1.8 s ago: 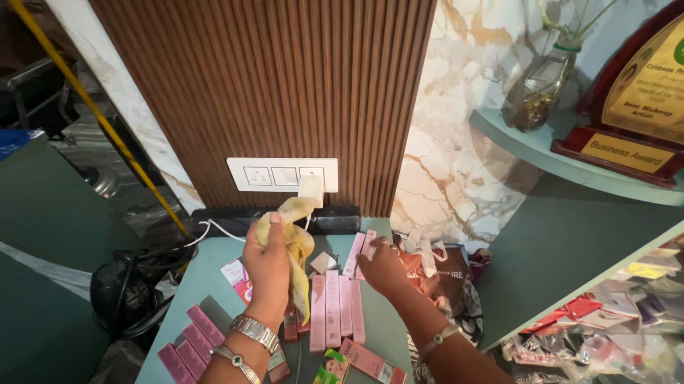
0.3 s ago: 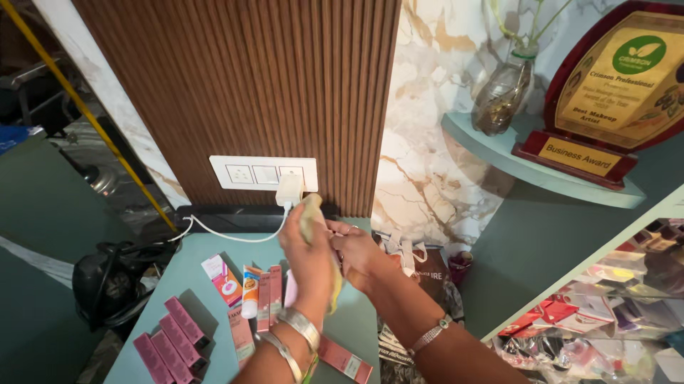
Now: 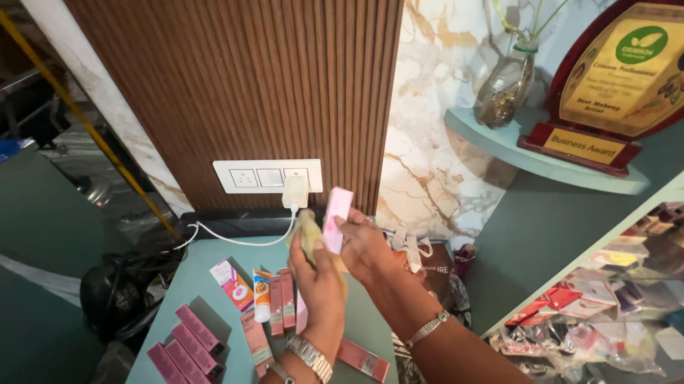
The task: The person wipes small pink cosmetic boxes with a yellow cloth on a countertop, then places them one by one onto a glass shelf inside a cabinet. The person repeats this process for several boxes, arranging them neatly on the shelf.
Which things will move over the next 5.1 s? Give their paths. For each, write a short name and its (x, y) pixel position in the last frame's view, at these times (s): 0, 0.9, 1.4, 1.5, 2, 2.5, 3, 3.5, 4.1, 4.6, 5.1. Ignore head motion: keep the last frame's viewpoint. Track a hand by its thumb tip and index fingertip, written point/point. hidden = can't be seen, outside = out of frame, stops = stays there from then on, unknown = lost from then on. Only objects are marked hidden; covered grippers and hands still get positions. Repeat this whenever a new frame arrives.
yellow cloth: (314, 241) (313, 249) (295, 252) (294, 249) (296, 256) (317, 271) (301, 243) (320, 250) (271, 228) (269, 230) (299, 246)
light pink cosmetic box: (338, 219) (352, 244) (353, 276) (348, 278) (328, 280) stops
light pink cosmetic box: (334, 301) (334, 301) (334, 301) (334, 301) (330, 297) (317, 281) (292, 251) (295, 216) (334, 249) (304, 243) (304, 243)
light pink cosmetic box: (307, 309) (307, 309) (307, 309) (307, 309) (307, 309) (307, 309) (307, 309) (307, 309) (307, 309) (297, 305) (292, 268)
left hand: (320, 243)/(301, 225) (282, 216)/(294, 224) (266, 218)/(276, 224) (266, 218)/(275, 225) (270, 224)/(278, 229) (309, 232)/(311, 224) (267, 209)/(291, 216) (307, 236)/(316, 232) (245, 221)/(249, 215) (242, 224)/(249, 219) (304, 241)/(314, 231)
right hand: (338, 217)/(333, 205) (357, 239)/(354, 236) (364, 273)/(378, 254) (351, 267)/(364, 255) (329, 312)/(337, 278) (327, 272)/(322, 245) (312, 268)/(317, 262) (317, 229)/(318, 217) (349, 248)/(365, 238) (317, 306)/(333, 288) (322, 241)/(314, 246)

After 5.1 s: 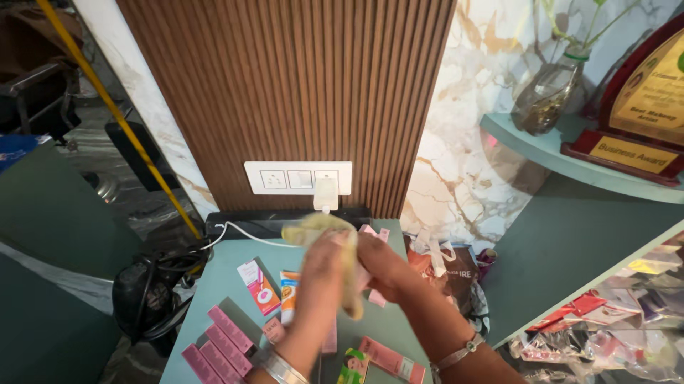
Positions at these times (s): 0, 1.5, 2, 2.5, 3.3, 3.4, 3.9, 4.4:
yellow cloth: (333, 247) (349, 271) (307, 270) (301, 271) (297, 281) (307, 289) (330, 261) (327, 246)
light pink cosmetic box: (361, 277) (341, 214) (380, 246) (377, 264) (384, 255) stops
light pink cosmetic box: (330, 335) (330, 335) (330, 335) (330, 335) (340, 312) (341, 287) (334, 281) (323, 272)
left hand: (340, 243)/(347, 232) (320, 235)/(333, 232) (279, 237)/(285, 228) (272, 237)/(279, 228) (279, 239)/(284, 232) (300, 239)/(305, 234) (324, 225)/(306, 204) (277, 216)/(308, 214)
right hand: (351, 242)/(340, 246) (342, 234)/(347, 202) (380, 238)/(374, 240) (379, 264)/(398, 260) (338, 297)/(361, 263) (343, 268)/(356, 254) (340, 245)/(326, 242) (339, 242)/(323, 243)

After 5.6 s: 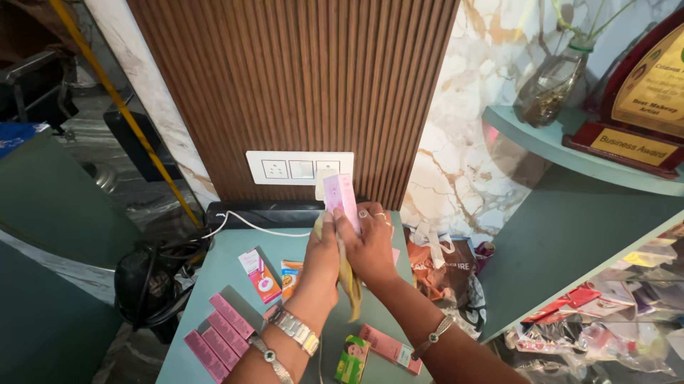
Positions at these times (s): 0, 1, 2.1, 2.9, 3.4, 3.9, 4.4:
yellow cloth: (344, 267) (261, 281) stops
light pink cosmetic box: hidden (391, 246) (399, 227) (374, 240) (368, 248) (368, 225) (381, 225)
light pink cosmetic box: (341, 205) (377, 257) (361, 241) (316, 238) (337, 258) (351, 245) (336, 244)
left hand: (328, 215)/(343, 213) (371, 263)/(359, 264) (355, 243)/(350, 233) (312, 208)/(308, 198) (339, 225)/(344, 227) (336, 217)/(342, 214) (330, 212)/(339, 211)
right hand: (338, 219)/(347, 216) (390, 239)/(384, 246) (391, 224)/(388, 215) (374, 250)/(369, 219) (378, 240)/(383, 229) (384, 237)/(377, 228) (387, 239)/(378, 228)

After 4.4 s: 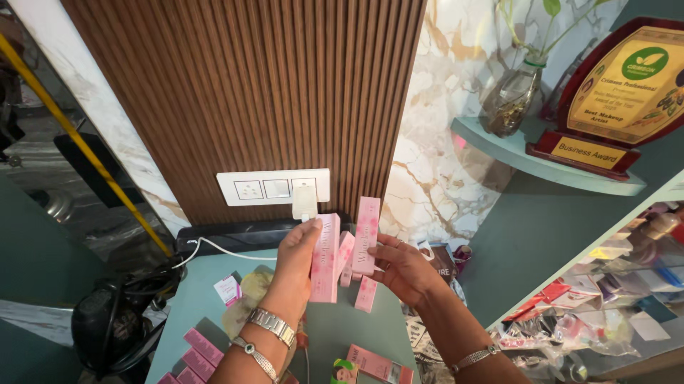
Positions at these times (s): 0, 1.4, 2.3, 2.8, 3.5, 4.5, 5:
light pink cosmetic box: (367, 235) (343, 261) (347, 235) (343, 222) (512, 156) hidden outside
light pink cosmetic box: (325, 258) (335, 265) (347, 243) (332, 221) (492, 154) hidden hidden
left hand: (316, 225)/(325, 223) (340, 228)/(348, 223) (321, 237)/(323, 234) (346, 249)/(346, 226) (498, 200)/(483, 148) outside outside
right hand: (373, 247)/(365, 237) (369, 228)/(356, 222) (368, 236)/(369, 228) (352, 236)/(347, 224) (526, 199)/(511, 159) unknown

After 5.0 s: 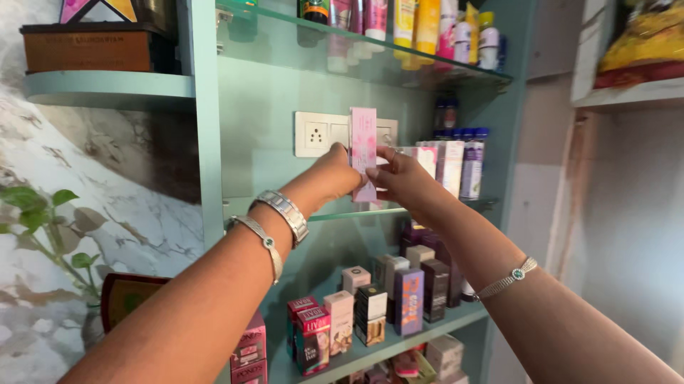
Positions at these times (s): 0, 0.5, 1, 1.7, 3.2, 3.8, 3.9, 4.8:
light pink cosmetic box: (364, 154) (344, 168) (342, 168) (327, 151) (346, 167) stops
left hand: (361, 179)/(352, 166) (347, 192)/(333, 173) (345, 190)/(341, 181) (321, 151)/(308, 129) (344, 186)/(338, 178) (345, 186)/(340, 175) (344, 187)/(338, 175) (339, 182)/(340, 189)
right hand: (368, 171)/(365, 154) (354, 193)/(355, 163) (358, 197)/(358, 174) (359, 191)/(363, 168) (357, 193)/(356, 186) (359, 195)/(362, 177) (359, 195)/(362, 174) (358, 193)/(358, 189)

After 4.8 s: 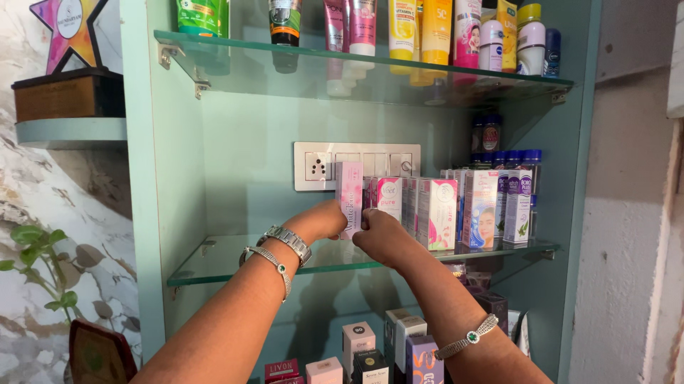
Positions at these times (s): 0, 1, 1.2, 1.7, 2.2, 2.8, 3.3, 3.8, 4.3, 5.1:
left hand: (340, 220)/(344, 228) (333, 170)/(350, 162) (334, 173)/(350, 164) (331, 179)/(335, 155) (357, 214)/(367, 218) (339, 229)/(344, 235) (342, 226)/(350, 230) (322, 238)/(321, 243) (214, 287)/(231, 262) outside
right hand: (358, 236)/(363, 229) (359, 236)/(371, 206) (358, 237)/(367, 208) (355, 239)/(359, 216) (357, 238)/(354, 219) (360, 237)/(363, 219) (360, 238)/(366, 232) (361, 245)/(370, 220) (248, 275)/(239, 246) outside

